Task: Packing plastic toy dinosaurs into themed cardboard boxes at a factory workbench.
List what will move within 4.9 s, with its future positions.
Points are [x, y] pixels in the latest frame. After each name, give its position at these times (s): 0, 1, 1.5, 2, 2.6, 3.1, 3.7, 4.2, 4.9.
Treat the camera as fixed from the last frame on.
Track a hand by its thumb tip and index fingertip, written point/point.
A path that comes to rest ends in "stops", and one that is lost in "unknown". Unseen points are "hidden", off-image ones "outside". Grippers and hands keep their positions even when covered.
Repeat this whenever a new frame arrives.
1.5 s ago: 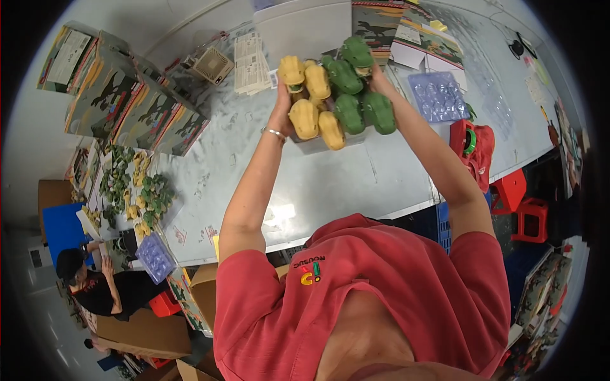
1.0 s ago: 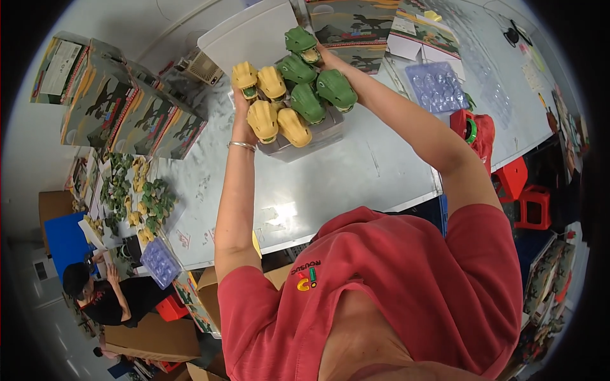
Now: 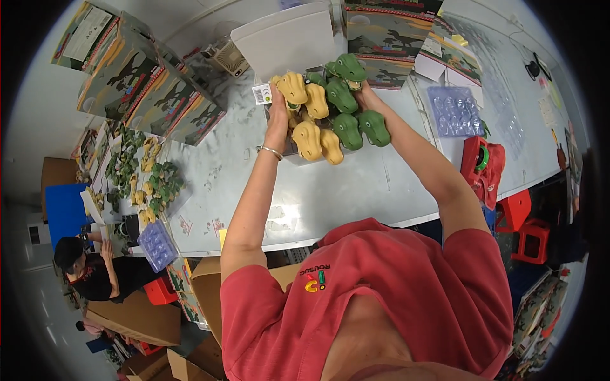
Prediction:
bunch of yellow and green toy dinosaurs: [330, 109] [333, 125] [333, 133] [327, 133] [337, 131] stops
dinosaur-print cardboard box: [297, 76] [297, 76] [297, 76] [297, 76] [297, 76] [321, 103] [320, 109] [323, 106] [326, 113]
left hand: [279, 88]/[291, 87] [289, 106]/[302, 103] [324, 121]/[321, 112] [325, 131]/[317, 117] [291, 121]/[273, 104] [328, 133]/[301, 113] [336, 148]/[304, 112] [294, 111]/[282, 97] [293, 106]/[285, 96]
right hand: [362, 68]/[335, 76] [348, 90]/[347, 96] [337, 127]/[335, 116] [336, 128]/[328, 109] [366, 104]/[370, 86] [366, 150]/[361, 121] [364, 153]/[369, 125] [361, 131]/[357, 116] [371, 153]/[359, 121]

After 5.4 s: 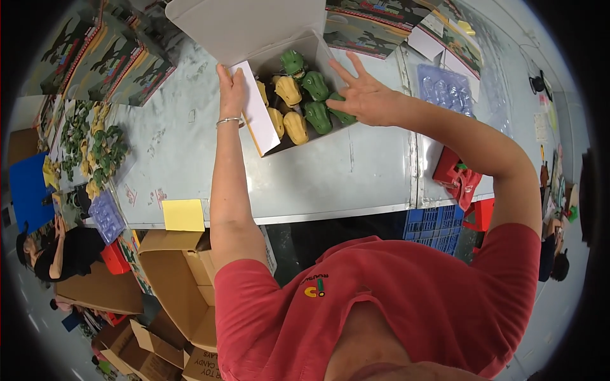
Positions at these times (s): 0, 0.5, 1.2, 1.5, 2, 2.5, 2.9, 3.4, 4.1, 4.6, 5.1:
bunch of yellow and green toy dinosaurs: [298, 99] [298, 99] [306, 100] [306, 102] [311, 105] [314, 104] [314, 106] [303, 96] [303, 96] hidden hidden
dinosaur-print cardboard box: [282, 76] [284, 67] [284, 64] [284, 64] [284, 64] [284, 64] [284, 64] [284, 64] [284, 69] [287, 100] [291, 101]
left hand: [240, 70]/[227, 60] [271, 73]/[250, 57] [295, 81]/[295, 64] [288, 73]/[287, 60] [291, 79]/[287, 74] [308, 94]/[312, 84] [313, 96]/[312, 82] [281, 78]/[279, 60] [241, 74]/[225, 57] [232, 93]/[229, 75] [256, 147]/[244, 128]
right hand: [357, 113]/[337, 99] [347, 120]/[341, 96] [317, 87]/[321, 74] [317, 90]/[318, 79] [290, 63]/[284, 55] [316, 64]/[301, 53] [320, 78]/[314, 73] [348, 49]/[344, 33] [318, 60]/[317, 47] [340, 68]/[301, 69] [360, 111]/[344, 89]

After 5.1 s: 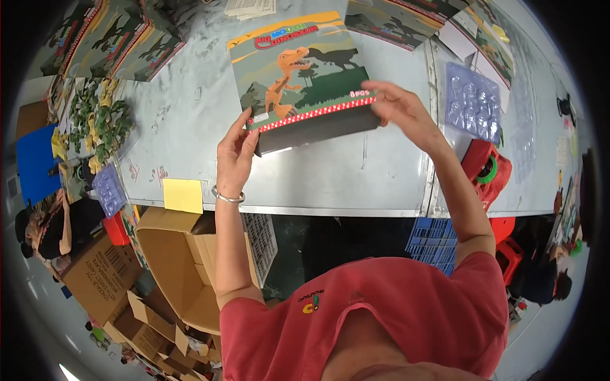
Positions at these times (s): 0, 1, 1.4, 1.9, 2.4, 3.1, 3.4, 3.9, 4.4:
dinosaur-print cardboard box: [303, 84] [301, 71] [295, 68] [300, 77] [300, 76] [300, 77] [305, 70] [302, 66] [305, 63]
left hand: [259, 132]/[249, 109] [276, 124]/[278, 108] [303, 122]/[306, 100] [294, 108]/[298, 89] [289, 107]/[289, 86] [287, 107]/[286, 86] [295, 107]/[299, 92] [298, 112]/[307, 96] [306, 114]/[314, 98]
right hand: [382, 105]/[367, 77] [364, 114]/[354, 105] [351, 109]/[349, 104] [480, 180]/[484, 174] [467, 179]/[467, 179] [458, 190]/[456, 191] [442, 186]/[443, 180] [314, 110]/[354, 86] [319, 119]/[357, 93]

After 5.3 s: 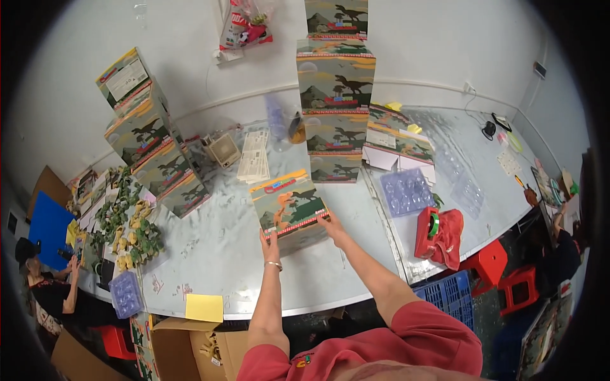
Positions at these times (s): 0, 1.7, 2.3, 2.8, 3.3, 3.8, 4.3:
dinosaur-print cardboard box: [291, 210] [309, 41] stops
left hand: [270, 232]/[255, 229] [335, 206]/[334, 184] [216, 284]/[215, 281] [240, 300]/[235, 296] [281, 281]/[276, 271] [306, 289]/[297, 279] [316, 281]/[307, 273]

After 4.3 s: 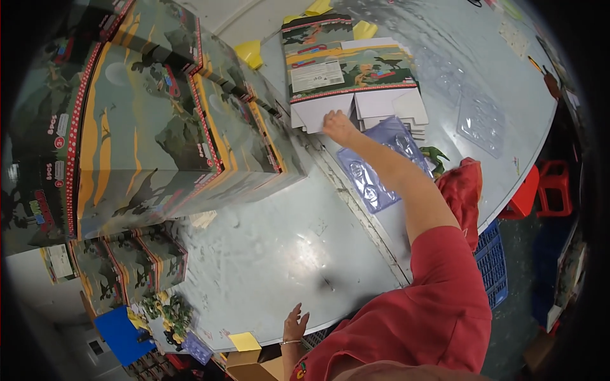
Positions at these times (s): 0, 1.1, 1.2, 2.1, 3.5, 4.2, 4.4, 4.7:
dinosaur-print cardboard box: [351, 74] [541, 331] outside outside [352, 368] outside stops
left hand: [309, 314]/[300, 303] outside outside [241, 380]/[243, 375] [277, 325]/[297, 305] outside/[257, 356] outside/[272, 367] outside/[281, 370]

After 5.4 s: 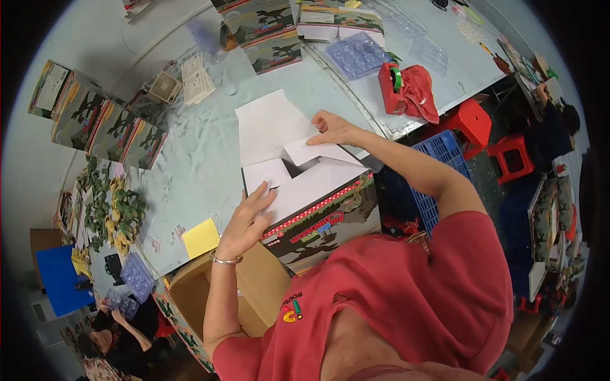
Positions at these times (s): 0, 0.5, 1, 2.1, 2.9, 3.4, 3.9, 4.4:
dinosaur-print cardboard box: [307, 186] [304, 204] [323, 196] [268, 193] [292, 93] [312, 107] [228, 128] [232, 128]
left hand: [267, 217]/[271, 191] [256, 219]/[243, 196] [278, 240]/[254, 193] [196, 257]/[185, 221] [260, 160]/[250, 151] [292, 146]/[271, 123] [243, 170]/[223, 165] [237, 173]/[218, 168]
right hand: [311, 142]/[315, 127] [322, 169]/[299, 155] [316, 184]/[276, 148] [365, 167]/[357, 184] [293, 146]/[291, 144] [311, 140]/[306, 127] [289, 107]/[290, 113] [358, 74]/[366, 81]

